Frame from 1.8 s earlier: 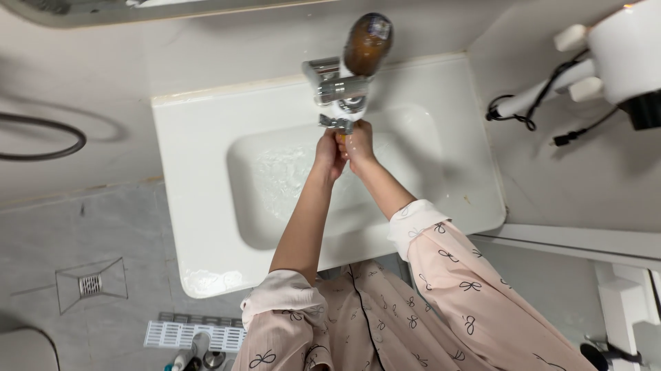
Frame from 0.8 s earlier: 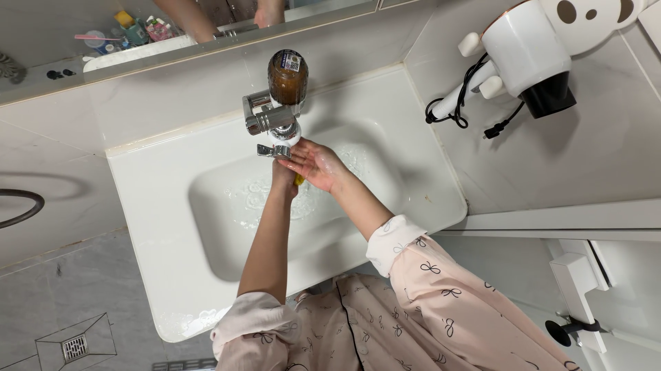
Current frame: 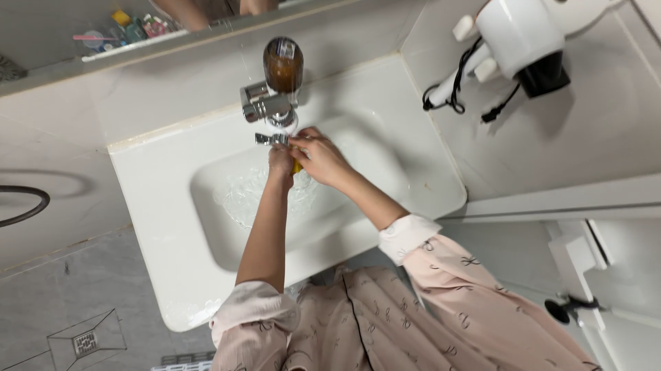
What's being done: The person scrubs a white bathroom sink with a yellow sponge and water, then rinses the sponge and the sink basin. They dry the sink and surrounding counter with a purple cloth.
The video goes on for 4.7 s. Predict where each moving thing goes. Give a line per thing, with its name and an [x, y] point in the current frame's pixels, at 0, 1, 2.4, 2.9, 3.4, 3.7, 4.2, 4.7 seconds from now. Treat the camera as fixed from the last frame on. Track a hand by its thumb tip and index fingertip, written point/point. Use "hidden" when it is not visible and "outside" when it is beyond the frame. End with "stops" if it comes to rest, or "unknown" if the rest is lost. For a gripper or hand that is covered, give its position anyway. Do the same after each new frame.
yellow sponge: [296, 166] [303, 156] [306, 155] [286, 170] [289, 170] [290, 170] [292, 170] [223, 199]
left hand: [286, 139]/[295, 143] [304, 137]/[306, 137] [304, 134]/[309, 134] [273, 152]/[280, 149] [274, 153]/[284, 146] [281, 156]/[287, 157] [287, 155]/[285, 145] [221, 187]/[237, 202]
right hand: [301, 154]/[294, 140] [450, 108]/[477, 68] [457, 75]/[492, 45] [287, 135]/[279, 136] [282, 147]/[278, 142] [292, 141]/[277, 148] [339, 139]/[331, 143] [329, 165]/[330, 149]

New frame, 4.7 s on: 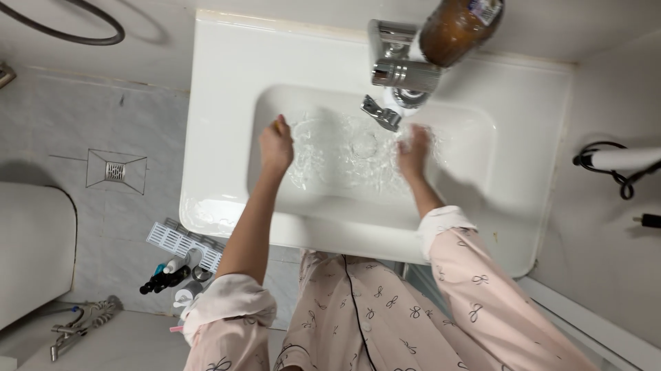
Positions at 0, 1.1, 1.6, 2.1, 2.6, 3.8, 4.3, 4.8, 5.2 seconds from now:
yellow sponge: [277, 126] [164, 142] [203, 110] [205, 81] stops
left hand: [281, 113]/[289, 136] [162, 122]/[162, 123] [212, 104]/[196, 86] [251, 81]/[234, 55] [236, 142]/[240, 127] [380, 84]/[387, 85] [354, 106]/[355, 103] [352, 111]/[364, 108] [370, 99]/[379, 100]
right hand: [397, 143]/[409, 127] [391, 85]/[381, 84] [329, 63]/[311, 57] [408, 76]/[387, 77] [388, 105]/[370, 107] [500, 160]/[543, 153] [401, 111]/[418, 79] [382, 133]/[381, 128] [406, 97]/[393, 93]

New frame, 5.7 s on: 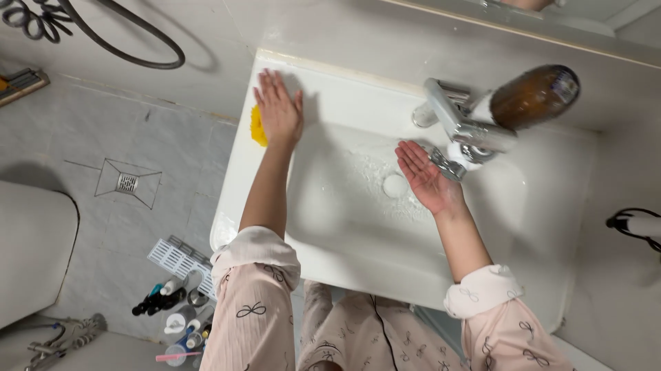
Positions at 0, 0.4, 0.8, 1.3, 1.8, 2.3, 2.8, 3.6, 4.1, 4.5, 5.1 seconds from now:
yellow sponge: [258, 126] [258, 126] [258, 126] [281, 137] [443, 178] [427, 170] [444, 206] [489, 167] [478, 179] [440, 248] [403, 212]
left hand: [303, 92]/[279, 72] [345, 97]/[314, 71] [373, 144]/[367, 114] [299, 148]/[297, 131] [436, 153]/[445, 146] [290, 112]/[264, 95] [396, 141]/[381, 112] [369, 171]/[376, 159] [282, 238]/[267, 221] [380, 237]/[371, 219] [303, 242]/[300, 227]
right hand: [430, 152]/[411, 146] [425, 153]/[409, 142] [425, 154]/[411, 143] [433, 160]/[418, 150] [457, 168]/[463, 150] [440, 142]/[426, 154] [452, 176]/[452, 196] [488, 119]/[480, 118] [476, 128]/[469, 131] [429, 219]/[431, 219] [378, 196]/[391, 195]

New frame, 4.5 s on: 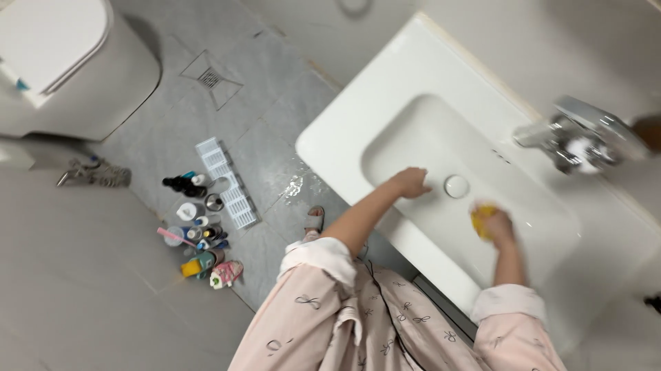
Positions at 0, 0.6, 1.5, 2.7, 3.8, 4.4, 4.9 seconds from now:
yellow sponge: [483, 221] [472, 169] [158, 83] [241, 13] outside [276, 32] [276, 32]
left hand: [434, 186]/[431, 170] [374, 144]/[376, 134] [184, 94]/[176, 80] [255, 36]/[242, 27] [289, 31]/[276, 12] outside outside
right hand: [487, 194]/[486, 198] [454, 151]/[466, 156] [180, 82]/[185, 73] [281, 48]/[277, 25] [318, 9]/outside outside outside

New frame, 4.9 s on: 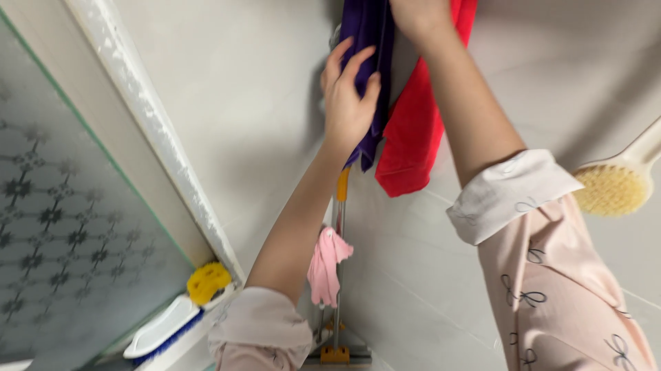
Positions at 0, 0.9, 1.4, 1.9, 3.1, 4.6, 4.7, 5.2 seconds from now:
purple cloth: [368, 72] [414, 89] [398, 101] [306, 206] outside outside outside outside
left hand: [374, 75]/[370, 48] [410, 93]/[413, 64] [383, 113]/[389, 88] [316, 239]/[304, 226] outside outside outside outside
right hand: outside outside outside [335, 154]/[319, 119] outside outside outside outside

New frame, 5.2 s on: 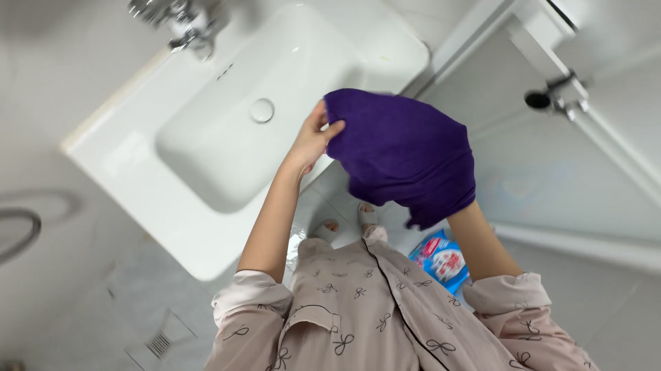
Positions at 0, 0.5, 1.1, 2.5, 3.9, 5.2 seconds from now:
purple cloth: [403, 155] [343, 196] [303, 201] [394, 128] [318, 19] outside
left hand: [337, 129]/[329, 105] [316, 192]/[329, 168] [318, 197]/[292, 180] [363, 123]/[374, 117] [298, 104]/[308, 109] [282, 93]/[298, 99]
right hand: [394, 171]/[403, 131] [352, 183]/[340, 161] [325, 174]/[302, 174] [396, 112]/[405, 94] [311, 29]/[307, 6] outside

